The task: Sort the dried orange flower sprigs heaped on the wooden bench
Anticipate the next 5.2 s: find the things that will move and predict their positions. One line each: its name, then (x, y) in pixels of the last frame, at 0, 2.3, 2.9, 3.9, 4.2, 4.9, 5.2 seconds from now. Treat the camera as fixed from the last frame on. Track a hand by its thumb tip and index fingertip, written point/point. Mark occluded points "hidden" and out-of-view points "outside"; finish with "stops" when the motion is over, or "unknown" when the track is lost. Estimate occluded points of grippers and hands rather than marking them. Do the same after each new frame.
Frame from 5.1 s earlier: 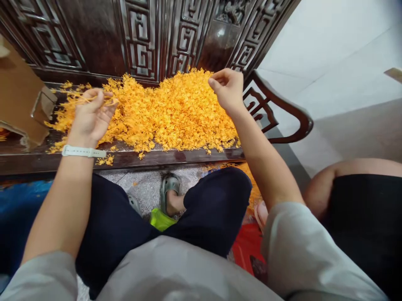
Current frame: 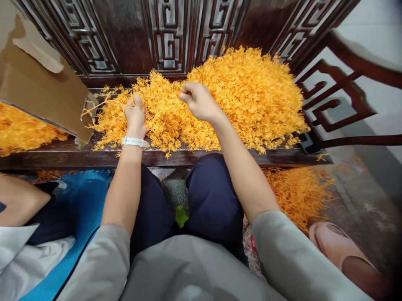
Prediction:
orange flower sprig with thin stems: hidden hidden (198, 104) (209, 129) (182, 117) (195, 117) (196, 131)
right hand: (172, 96)/(183, 102) (270, 24)/(261, 42) (201, 81)/(206, 88) (219, 95)/(222, 109) (256, 63)/(243, 76) (208, 82)/(210, 92) (223, 70)/(224, 71)

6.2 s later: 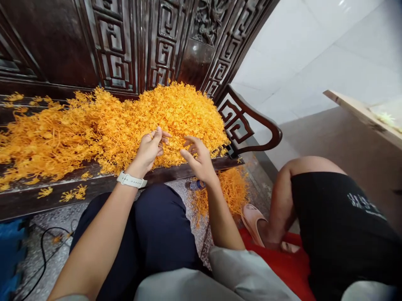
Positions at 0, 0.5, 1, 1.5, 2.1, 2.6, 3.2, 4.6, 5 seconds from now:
orange flower sprig with thin stems: (165, 139) (176, 148) (171, 151) (167, 144) (169, 150) (174, 144) (170, 149) (156, 140) (171, 154)
left hand: (165, 125)/(169, 139) (191, 150)/(182, 153) (188, 151)/(181, 154) (182, 150)/(171, 152) (183, 146)/(175, 150) (181, 138)/(173, 143) (176, 132)/(170, 149) (155, 132)/(158, 140) (176, 153)/(175, 158)
right hand: (183, 152)/(182, 144) (192, 137)/(191, 144) (213, 128)/(211, 135) (187, 128)/(183, 128) (230, 142)/(224, 142) (180, 130)/(179, 136) (193, 125)/(196, 135) (192, 131)/(188, 124) (181, 153)/(180, 153)

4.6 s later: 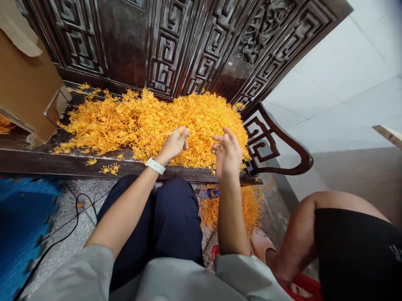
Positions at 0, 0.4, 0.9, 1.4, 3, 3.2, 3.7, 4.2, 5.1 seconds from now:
orange flower sprig with thin stems: (187, 136) (197, 152) (208, 149) (209, 147) hidden hidden hidden hidden hidden
tangled bunch of orange flower sprigs: hidden hidden hidden hidden (195, 128) (194, 126) (216, 107) (209, 89) (182, 122)
left hand: (188, 129)/(188, 137) (201, 152)/(199, 156) (213, 160)/(215, 139) (211, 151)/(212, 138) (160, 135)/(161, 123) (158, 133)/(157, 117) (156, 124)/(137, 114) (142, 110)/(121, 104) (172, 130)/(152, 112)
right hand: (226, 134)/(221, 127) (207, 153)/(205, 153) (231, 163)/(230, 165) (236, 167)/(235, 169) (191, 113)/(189, 120) (192, 112)/(190, 120) (221, 91)/(218, 112) (210, 74)/(213, 85) (178, 125)/(189, 124)

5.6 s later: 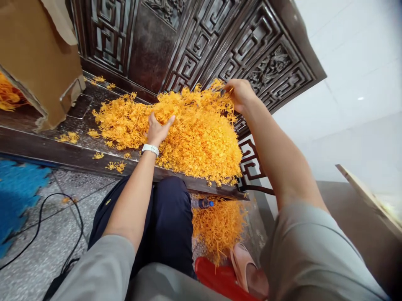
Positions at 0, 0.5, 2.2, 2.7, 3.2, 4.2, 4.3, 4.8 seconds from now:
tangled bunch of orange flower sprigs: (204, 98) (272, 54) (232, 113) (285, 115) (295, 115) (237, 119) (233, 113) (192, 75)
left hand: (174, 118)/(155, 111) (162, 120)/(148, 118) unknown
right hand: (220, 81)/(230, 87) (322, 17)/(322, 12) (238, 118)/(241, 122) (291, 126)/(288, 133) (304, 124)/(291, 127) (253, 114)/(241, 122) (241, 113)/(232, 127) (241, 198)/(230, 197)

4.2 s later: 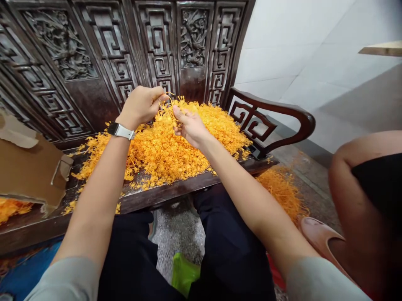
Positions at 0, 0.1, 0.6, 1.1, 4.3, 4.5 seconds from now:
tangled bunch of orange flower sprigs: (168, 113) (160, 112) (118, 107) (129, 90) (131, 104) (139, 113)
left hand: (166, 99)/(155, 103) (157, 95)/(144, 104) (110, 92)/(106, 108) (124, 72)/(121, 93) (132, 99)/(128, 109) (135, 102)/(130, 114)
right hand: (169, 103)/(173, 113) (156, 111)/(165, 124) (124, 215)/(145, 210) (178, 92)/(166, 109) (109, 178)/(126, 183) (162, 90)/(146, 115)

